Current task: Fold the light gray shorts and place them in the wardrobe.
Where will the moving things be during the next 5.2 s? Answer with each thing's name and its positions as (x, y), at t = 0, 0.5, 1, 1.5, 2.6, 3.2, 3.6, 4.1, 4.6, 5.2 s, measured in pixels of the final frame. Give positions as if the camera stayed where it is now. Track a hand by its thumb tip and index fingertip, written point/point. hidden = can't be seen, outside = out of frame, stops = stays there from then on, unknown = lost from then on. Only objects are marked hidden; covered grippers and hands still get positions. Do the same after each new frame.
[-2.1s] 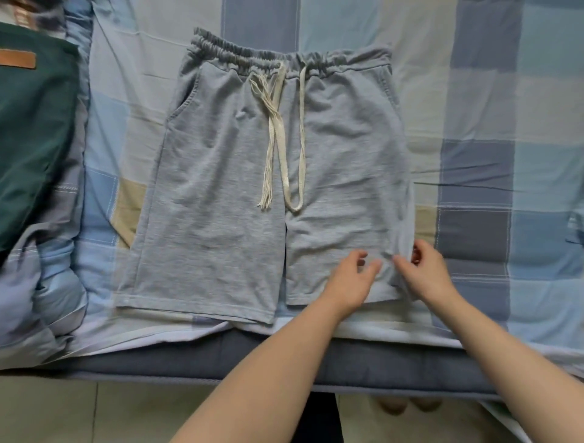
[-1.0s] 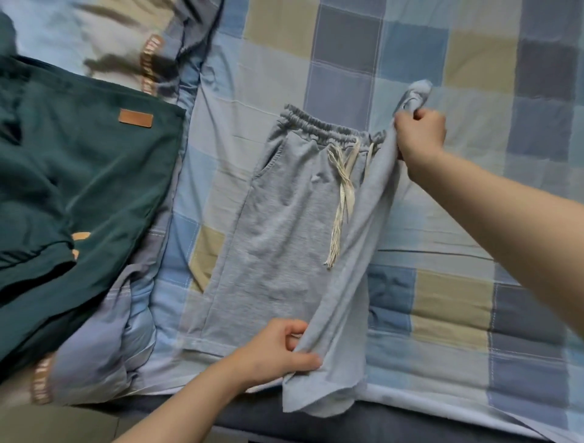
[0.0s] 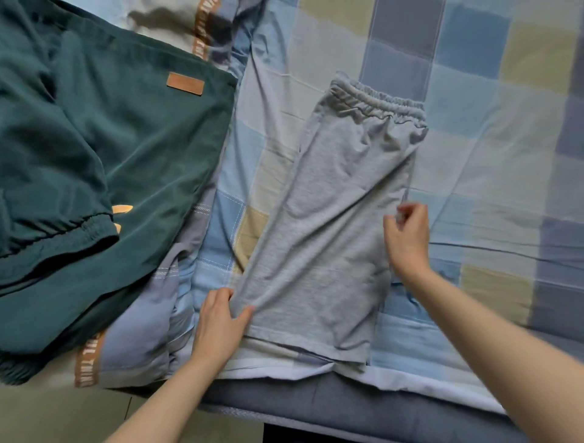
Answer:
light gray shorts: (333, 224) (342, 224) (343, 237) (343, 250) (336, 241) (357, 205) (352, 209) (351, 237) (381, 385) (362, 302)
left hand: (248, 307)/(235, 298) (259, 292)/(258, 296) (259, 321)/(255, 319) (371, 348)/(378, 322) (258, 286)/(276, 277) (284, 239)/(289, 245) (278, 261)/(273, 262) (280, 300)/(275, 304) outside (322, 265)/(295, 254)
right hand: (390, 217)/(397, 213) (398, 285)/(392, 287) (381, 357)/(380, 354) (403, 303)/(404, 309) (361, 332)/(344, 312) (403, 254)/(386, 269) (377, 293)/(381, 280) (392, 303)/(389, 321) (464, 433)/(462, 405) (409, 282)/(410, 283)

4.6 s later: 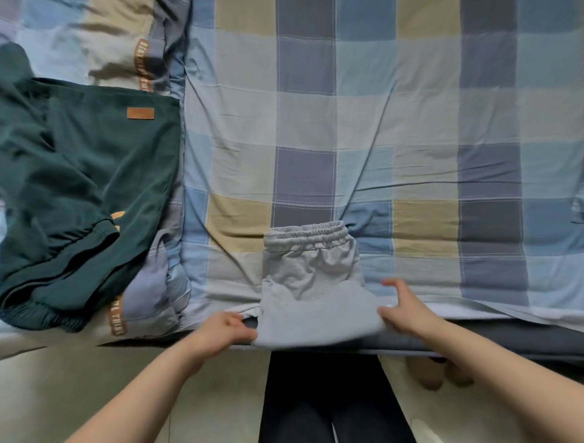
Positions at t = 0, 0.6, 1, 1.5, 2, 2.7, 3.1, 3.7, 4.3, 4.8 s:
light gray shorts: (312, 290) (310, 241) (314, 241) (317, 253) (321, 247) outside hidden hidden hidden hidden
left hand: (264, 341)/(250, 348) (270, 223)/(253, 221) (275, 259)/(261, 251) (264, 265)/(264, 269) (270, 233)/(267, 240) (334, 198)/(351, 253) outside unknown
right hand: (382, 313)/(383, 296) (339, 221)/(350, 224) (353, 252)/(358, 247) (362, 254)/(363, 263) (363, 214)/(349, 234) outside unknown

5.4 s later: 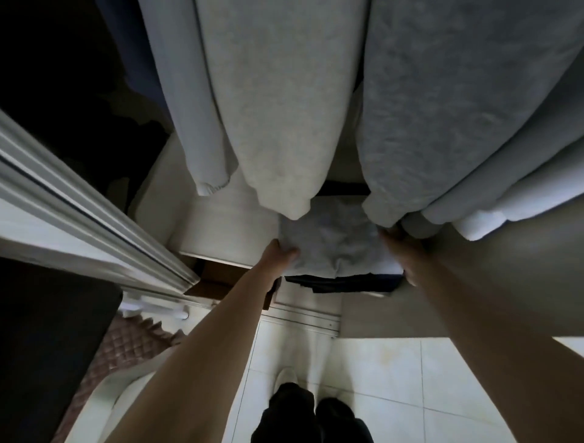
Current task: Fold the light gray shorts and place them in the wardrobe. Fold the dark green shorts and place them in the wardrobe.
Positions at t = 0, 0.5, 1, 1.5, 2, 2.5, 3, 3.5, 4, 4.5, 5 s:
light gray shorts: (338, 239) (346, 239) (358, 246) (397, 280) hidden hidden hidden hidden hidden hidden hidden
left hand: (299, 252)/(290, 248) (301, 248)/(293, 246) (289, 279)/(284, 267) outside outside unknown
right hand: (381, 228)/(387, 229) (402, 240)/(412, 244) (404, 283)/(414, 278) (375, 412)/(361, 385) outside unknown

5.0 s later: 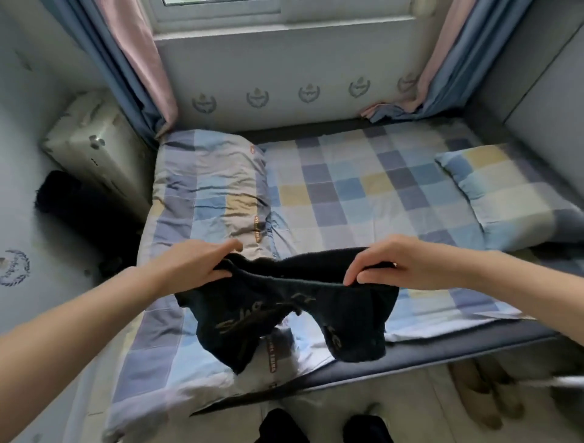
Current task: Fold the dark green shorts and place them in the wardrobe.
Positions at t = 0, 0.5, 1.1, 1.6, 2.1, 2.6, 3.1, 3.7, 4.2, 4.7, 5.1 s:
dark green shorts: (287, 297) (417, 303) (409, 289) (391, 315) (419, 259) (469, 252) (438, 292) (396, 293) (374, 270) stops
left hand: (234, 269)/(244, 243) (345, 268)/(337, 267) (332, 259)/(310, 275) (305, 323)/(302, 312) (351, 240)/(355, 238) (407, 274)/(393, 280) (361, 251)/(362, 253) (328, 251)/(327, 250) (324, 269)/(319, 266) (339, 330)/(336, 329) (328, 349)/(319, 342)
right hand: (354, 275)/(339, 278) (546, 263)/(542, 262) (542, 292)/(553, 285) (499, 331)/(514, 314) (518, 232)/(517, 237) (575, 219)/(577, 223) (472, 224)/(476, 229) (410, 227)/(414, 233) (398, 253)/(395, 251) (391, 320)/(391, 322) (427, 330)/(428, 332)

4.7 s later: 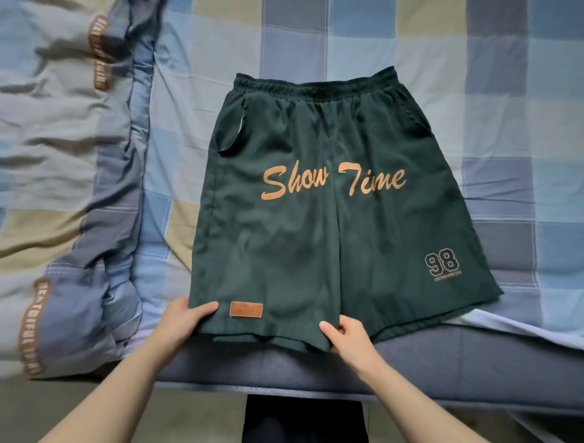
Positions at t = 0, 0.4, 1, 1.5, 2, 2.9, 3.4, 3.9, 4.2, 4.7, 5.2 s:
dark green shorts: (328, 210) (333, 213) (326, 209) (335, 216) (310, 216) (259, 225) (246, 225) (263, 221) (259, 216) (266, 261) (267, 260)
left hand: (217, 309)/(216, 303) (170, 349)/(160, 330) (352, 337)/(362, 324) (455, 248)/(441, 253) (390, 277)/(391, 285) (196, 311)/(197, 312) (177, 316)/(160, 329) (189, 288)/(184, 290) (184, 287)/(191, 291) (182, 356)/(177, 347) (223, 160)/(215, 166)
right hand: (319, 323)/(317, 327) (384, 353)/(382, 363) (475, 265)/(480, 265) (462, 311)/(450, 288) (393, 157)/(395, 160) (240, 105)/(241, 110) (200, 129)/(198, 104) (322, 252)/(322, 266) (322, 270)/(321, 267) (343, 349)/(349, 354) (328, 162)/(322, 173)

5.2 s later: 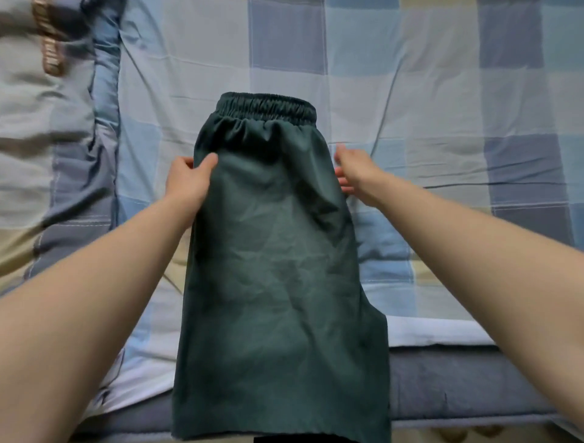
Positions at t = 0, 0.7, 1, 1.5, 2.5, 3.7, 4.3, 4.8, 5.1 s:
dark green shorts: (274, 269) (276, 241) (277, 230) (274, 237) (265, 224) (268, 186) (288, 346) (286, 335) (284, 305)
left hand: (214, 153)/(204, 163) (210, 142)/(191, 110) (296, 270)/(334, 242) (343, 296)/(340, 290) (195, 305)/(215, 289) (190, 257)/(185, 272) outside/(197, 405) (181, 273)/(168, 305) (231, 292)/(227, 287)
right hand: (338, 150)/(332, 163) (319, 95)/(316, 106) (342, 220)/(332, 235) (369, 352)/(349, 317) (324, 322)/(302, 298) (330, 263)/(325, 258) (397, 423)/(377, 375) (396, 268)/(388, 289) (341, 280)/(337, 284)

